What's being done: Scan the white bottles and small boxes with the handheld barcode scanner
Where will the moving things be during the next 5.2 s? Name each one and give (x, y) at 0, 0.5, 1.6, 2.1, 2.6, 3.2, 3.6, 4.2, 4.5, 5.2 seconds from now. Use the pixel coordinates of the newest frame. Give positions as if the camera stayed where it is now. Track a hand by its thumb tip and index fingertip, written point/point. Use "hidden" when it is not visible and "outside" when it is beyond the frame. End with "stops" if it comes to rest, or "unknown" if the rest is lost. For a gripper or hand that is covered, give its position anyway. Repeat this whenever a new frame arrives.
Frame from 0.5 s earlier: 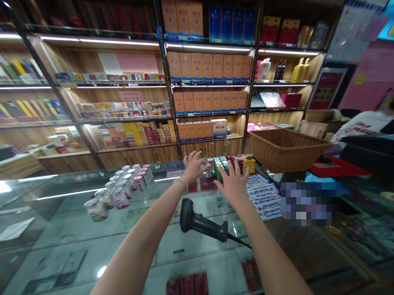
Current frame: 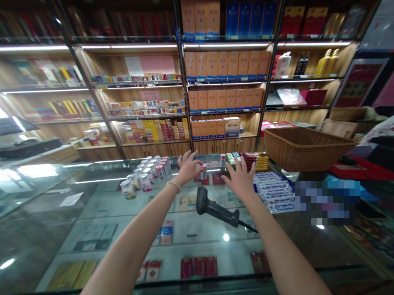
small pink and white box: (204, 171) (192, 173) (197, 181) (200, 180) (200, 177) (200, 178) (200, 180) (199, 180) (199, 180) (190, 185)
left hand: (203, 169)/(202, 166) (190, 171)/(190, 168) (195, 183)/(196, 179) (196, 184)/(196, 172) (196, 184)/(194, 183) (195, 183)/(193, 184) (195, 183)/(195, 185) (196, 186)/(192, 173) (193, 184)/(192, 180) (185, 187)/(183, 184)
right hand: (224, 175)/(226, 164) (218, 177)/(219, 167) (201, 182)/(201, 178) (203, 176)/(204, 176) (207, 172)/(208, 172) (211, 179)/(206, 172) (210, 178)/(208, 175) (211, 179)/(209, 175) (209, 180)/(208, 175) (202, 186)/(199, 180)

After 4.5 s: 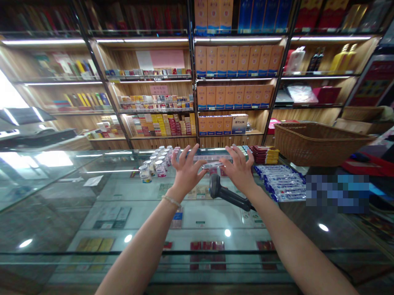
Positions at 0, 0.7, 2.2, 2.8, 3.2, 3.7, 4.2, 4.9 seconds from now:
black handheld barcode scanner: (228, 194) (228, 194) (227, 168) (213, 190) (214, 188) (221, 179) (222, 185) (225, 193)
small pink and white box: (212, 166) (204, 170) (196, 168) stops
left hand: (206, 169)/(205, 165) (199, 172)/(196, 169) (191, 172)/(188, 169) stops
right hand: (222, 166)/(220, 162) (215, 171)/(211, 166) (222, 175)/(221, 165) (208, 202)/(208, 185) (210, 201)/(210, 185) (218, 186)/(222, 178) (219, 196)/(223, 184) (218, 174)/(223, 166)

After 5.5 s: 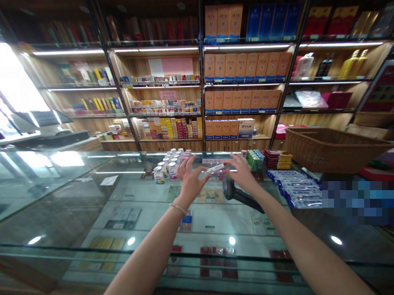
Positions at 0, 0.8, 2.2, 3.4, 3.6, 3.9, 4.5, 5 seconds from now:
small pink and white box: (215, 170) (216, 172) (185, 172) (184, 171) (183, 170) (183, 168) (183, 163) (183, 163)
left hand: (209, 174)/(207, 171) (215, 181)/(213, 179) (174, 172)/(176, 163) (177, 175)/(182, 167) (178, 175)/(181, 167) (178, 174)/(180, 166) (178, 169)/(177, 160) (187, 167)/(182, 155)
right hand: (223, 170)/(222, 166) (219, 169)/(222, 168) (185, 168)/(187, 168) (189, 176)/(186, 164) (188, 175)/(185, 163) (187, 173)/(186, 162) (186, 170)/(187, 157) (193, 168)/(194, 152)

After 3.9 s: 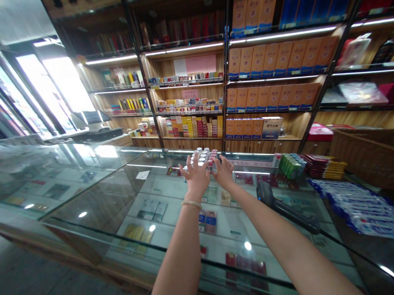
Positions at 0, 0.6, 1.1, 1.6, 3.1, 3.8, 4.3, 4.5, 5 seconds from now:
left hand: (207, 172)/(209, 164) (208, 167)/(206, 158) (218, 166)/(212, 154) (232, 169)/(229, 157) (268, 165)/(265, 155) (279, 156)/(275, 146) (280, 153)/(275, 145) (279, 153)/(276, 146) (277, 151)/(274, 150)
right hand: (214, 172)/(213, 161) (213, 169)/(215, 155) (223, 167)/(223, 151) (251, 169)/(251, 154) (301, 164)/(301, 152) (301, 169)/(301, 156) stops

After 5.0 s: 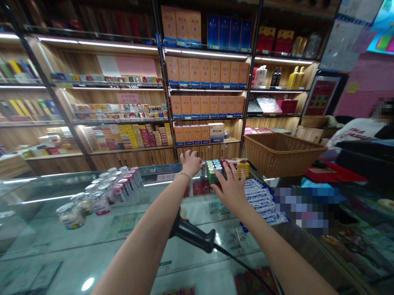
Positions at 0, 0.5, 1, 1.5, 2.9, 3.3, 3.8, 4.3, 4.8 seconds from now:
small pink and white box: (203, 170) (202, 171) (200, 176) (202, 182) (165, 197) (165, 202) (170, 205) (175, 197) (173, 197)
left hand: (203, 166)/(202, 164) (202, 169)/(200, 168) (201, 178)/(202, 176) (201, 180)/(202, 179) (161, 187)/(163, 185) (161, 190)/(164, 186) (165, 193)/(169, 189) (177, 204)/(168, 198) (174, 202)/(171, 199)
right hand: (213, 184)/(214, 171) (213, 185)/(214, 171) (209, 189)/(210, 174) (210, 190)/(211, 175) (207, 196)/(208, 180) (181, 205)/(181, 172) (173, 216)/(172, 187) (180, 209)/(178, 185) (175, 212)/(177, 183)

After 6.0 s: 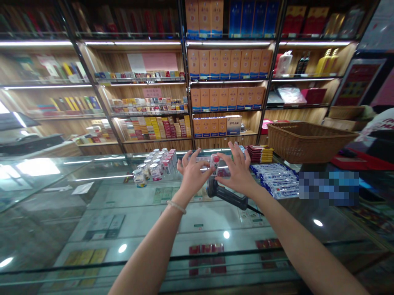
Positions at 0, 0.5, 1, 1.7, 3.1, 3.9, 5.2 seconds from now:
small pink and white box: (215, 165) (218, 167) (194, 164) (170, 176) (169, 179) (167, 176) (165, 174)
left hand: (212, 169)/(211, 169) (215, 171)/(213, 172) (191, 169)/(190, 169) (167, 180)/(166, 181) (164, 181)/(164, 172) (160, 181)/(162, 171) (159, 180)/(156, 163)
right hand: (217, 175)/(218, 156) (221, 162)/(222, 159) (196, 158)/(199, 156) (173, 172)/(173, 169) (174, 183)/(172, 173) (173, 179)/(168, 169) (169, 178)/(166, 163)

